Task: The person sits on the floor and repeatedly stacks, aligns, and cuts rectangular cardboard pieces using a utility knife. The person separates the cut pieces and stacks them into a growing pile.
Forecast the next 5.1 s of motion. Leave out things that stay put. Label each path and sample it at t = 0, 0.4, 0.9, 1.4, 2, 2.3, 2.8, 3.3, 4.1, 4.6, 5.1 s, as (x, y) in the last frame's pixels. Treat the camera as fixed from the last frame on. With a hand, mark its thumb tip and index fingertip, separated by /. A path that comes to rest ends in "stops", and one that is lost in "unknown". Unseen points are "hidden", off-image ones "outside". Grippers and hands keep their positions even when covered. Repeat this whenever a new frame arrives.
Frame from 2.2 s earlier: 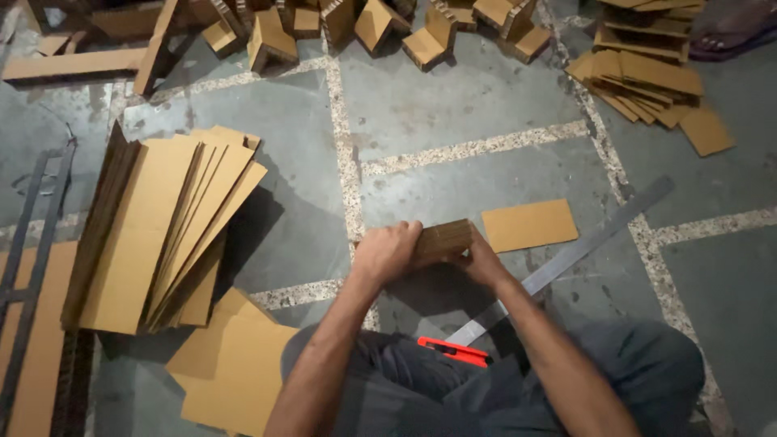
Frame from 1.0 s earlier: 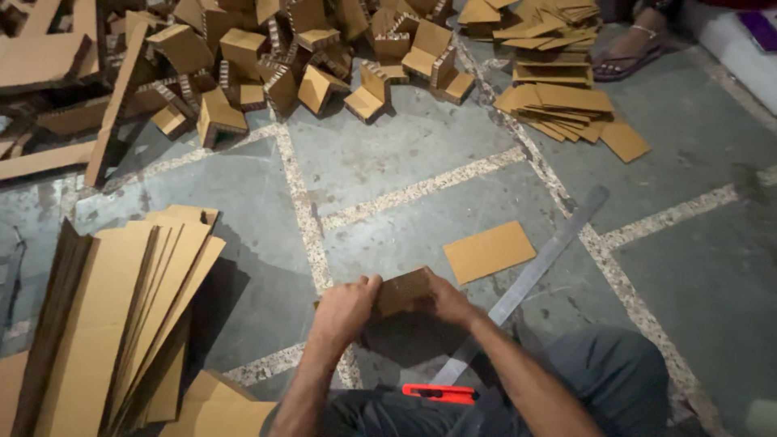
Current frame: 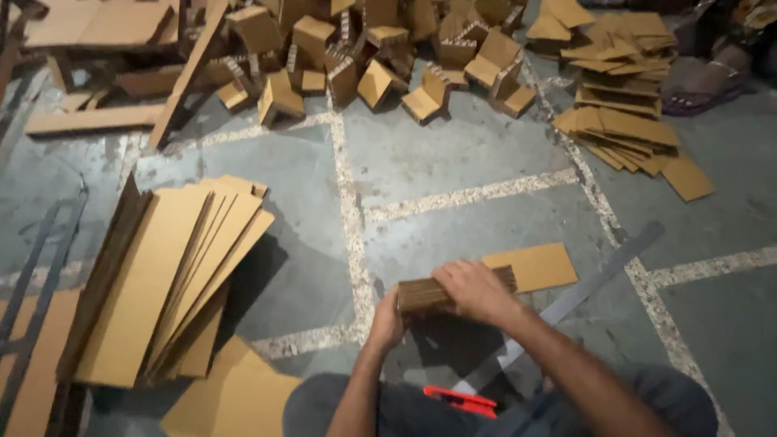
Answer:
stack of square cardboard sheets: (455, 291) (452, 284) (429, 291) (432, 288) (436, 283) (432, 287) (434, 281) (427, 279) (428, 276) (423, 282) (439, 280)
rectangular cardboard template: (531, 268) (531, 268) (531, 268) (531, 268) (531, 268) (531, 268) (531, 268) (533, 263) (551, 272) (515, 297) (456, 284)
left hand: (412, 304)/(414, 284) (411, 294)/(411, 266) (411, 271)/(398, 246) (418, 265)/(408, 240) (427, 259)/(417, 231) (420, 258)/(408, 226) (422, 327)/(410, 272) (413, 323)/(403, 269) (424, 323)/(408, 270) (416, 323)/(403, 271) (423, 319)/(414, 273)
right hand: (447, 299)/(438, 276) (446, 289)/(446, 260) (436, 267)/(436, 258) (444, 269)/(458, 265) (451, 266)/(469, 261) (443, 268)/(466, 257) (450, 267)/(468, 261) (501, 272)/(502, 246) (533, 260)/(534, 252) (517, 281)/(516, 271) (471, 272)/(467, 254)

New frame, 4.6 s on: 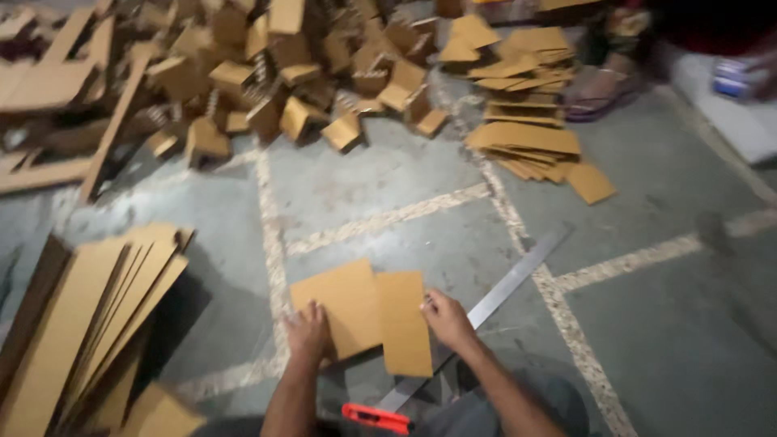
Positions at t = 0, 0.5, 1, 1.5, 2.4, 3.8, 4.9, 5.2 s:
stack of square cardboard sheets: (340, 311) (355, 307) (354, 304) (346, 304) (346, 304) (347, 302) (364, 304) (367, 302)
rectangular cardboard template: (404, 323) (367, 311) (353, 306) (347, 307) stops
red utility knife: (376, 419) (376, 419) (376, 419) (376, 419) (376, 419) (376, 419) (395, 405) (423, 379)
left hand: (332, 353)/(320, 301) (340, 349)/(330, 302) (332, 331)/(319, 300) (317, 312)/(308, 297) (314, 311)/(310, 300) (313, 313)/(309, 297) (354, 339)/(346, 284) (358, 327)/(349, 277)
right hand: (422, 303)/(424, 292) (386, 296)/(385, 277) (374, 288)/(375, 273) (368, 289)/(370, 275) (359, 293)/(365, 283) (356, 298)/(363, 286) (402, 404)/(404, 393) (423, 365)/(424, 359)

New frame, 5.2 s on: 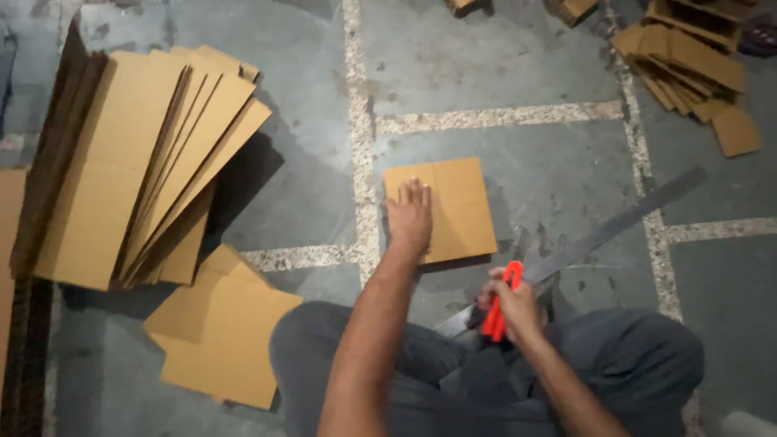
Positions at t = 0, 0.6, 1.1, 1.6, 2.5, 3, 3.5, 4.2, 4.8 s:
red utility knife: (501, 300) (451, 274) (462, 247) (445, 203) (440, 208) (455, 244) (470, 318) (486, 299) (489, 301)
left hand: (422, 234)/(424, 179) (428, 246)/(422, 178) (422, 243)/(417, 177) (421, 227)/(415, 178) (420, 208)/(414, 178) (419, 207)/(415, 177) (419, 211)/(418, 175) (424, 241)/(419, 177) (421, 240)/(419, 176)
right hand: (489, 284)/(488, 278) (450, 258)/(450, 253) (452, 245)/(463, 220) (441, 210)/(442, 177) (438, 212)/(437, 191) (454, 255)/(450, 223) (476, 319)/(467, 287) (483, 297)/(476, 297) (489, 288)/(480, 305)

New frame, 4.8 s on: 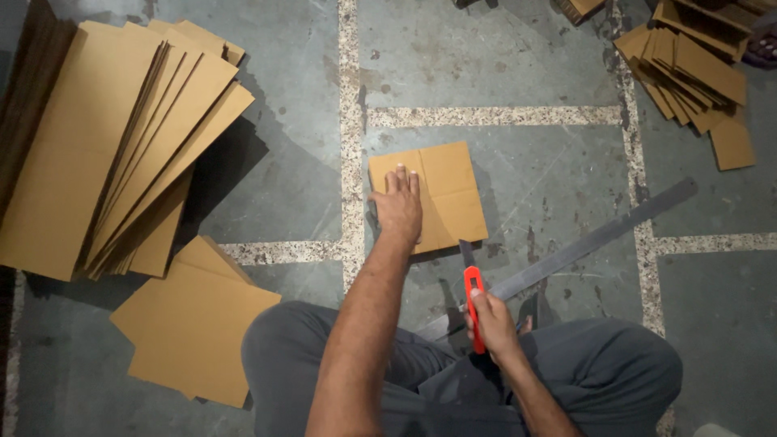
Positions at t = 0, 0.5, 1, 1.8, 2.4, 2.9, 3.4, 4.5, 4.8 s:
red utility knife: (476, 306) (469, 282) (442, 212) (426, 185) (445, 245) (457, 324) (430, 192) (451, 269) (450, 316)
left hand: (411, 238)/(412, 171) (411, 234)/(410, 172) (411, 207)/(408, 172) (412, 205)/(407, 173) (411, 202)/(410, 171) (412, 213)/(411, 173) (416, 204)/(407, 171) stops
right hand: (477, 292)/(467, 308) (466, 290)/(471, 264) (439, 224)/(450, 189) (426, 194)/(424, 166) (451, 266)/(443, 228) (463, 333)/(454, 293) (431, 208)/(433, 174) (460, 293)/(450, 254) (459, 342)/(449, 302)

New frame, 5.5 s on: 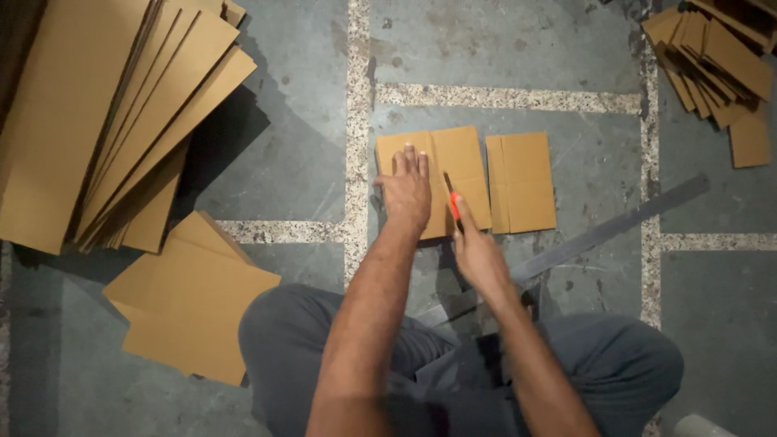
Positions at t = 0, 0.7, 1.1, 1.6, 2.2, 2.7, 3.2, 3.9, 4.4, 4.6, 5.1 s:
red utility knife: (458, 216) (439, 178) (460, 253) (477, 273) (440, 173) (440, 182) (458, 269) (459, 230) (468, 215) (443, 180) (434, 163)
cut cardboard rectangle: hidden hidden hidden (480, 207) (519, 175) stops
cut cardboard rectangle: hidden hidden hidden hidden hidden hidden hidden hidden (482, 183) (539, 180) (539, 180)
right hand: (457, 235)/(464, 196) (443, 191)/(439, 157) (468, 281)/(460, 236) (478, 303)/(475, 256) (440, 191)/(443, 155) (445, 189)/(438, 157) (472, 290)/(458, 249) (462, 249)/(462, 210) (467, 235)/(477, 195) (445, 202)/(447, 165) (439, 177)/(433, 146)

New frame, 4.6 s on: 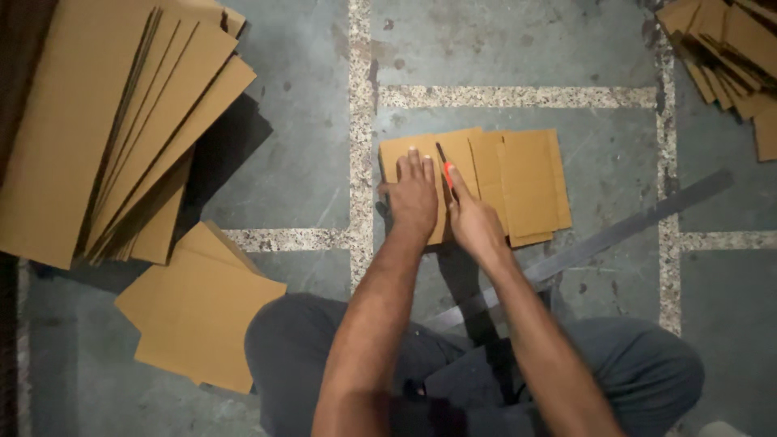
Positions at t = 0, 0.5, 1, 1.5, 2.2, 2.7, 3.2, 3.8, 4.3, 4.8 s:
red utility knife: (452, 183) (442, 165) (459, 240) (465, 312) (478, 209) (442, 172) (448, 198) (464, 297) (491, 217) (482, 202)
cut cardboard rectangle: hidden hidden hidden hidden hidden hidden hidden (478, 198) (506, 208) (506, 208)
left hand: (428, 187)/(425, 155) (425, 189)/(423, 154) (424, 187)/(425, 153) (424, 197)/(427, 149) (424, 182)/(425, 150) (427, 186)/(424, 153) (427, 187)/(423, 153) (424, 215)/(427, 153) (422, 193)/(416, 163) (422, 194)/(418, 181)
right hand: (453, 205)/(455, 168) (447, 180)/(441, 147) (465, 263)/(457, 223) (483, 333)/(470, 290) (477, 228)/(483, 190) (444, 183)/(442, 150) (449, 204)/(448, 178) (473, 316)/(468, 274) (485, 225)/(487, 204) (468, 216)/(476, 193)

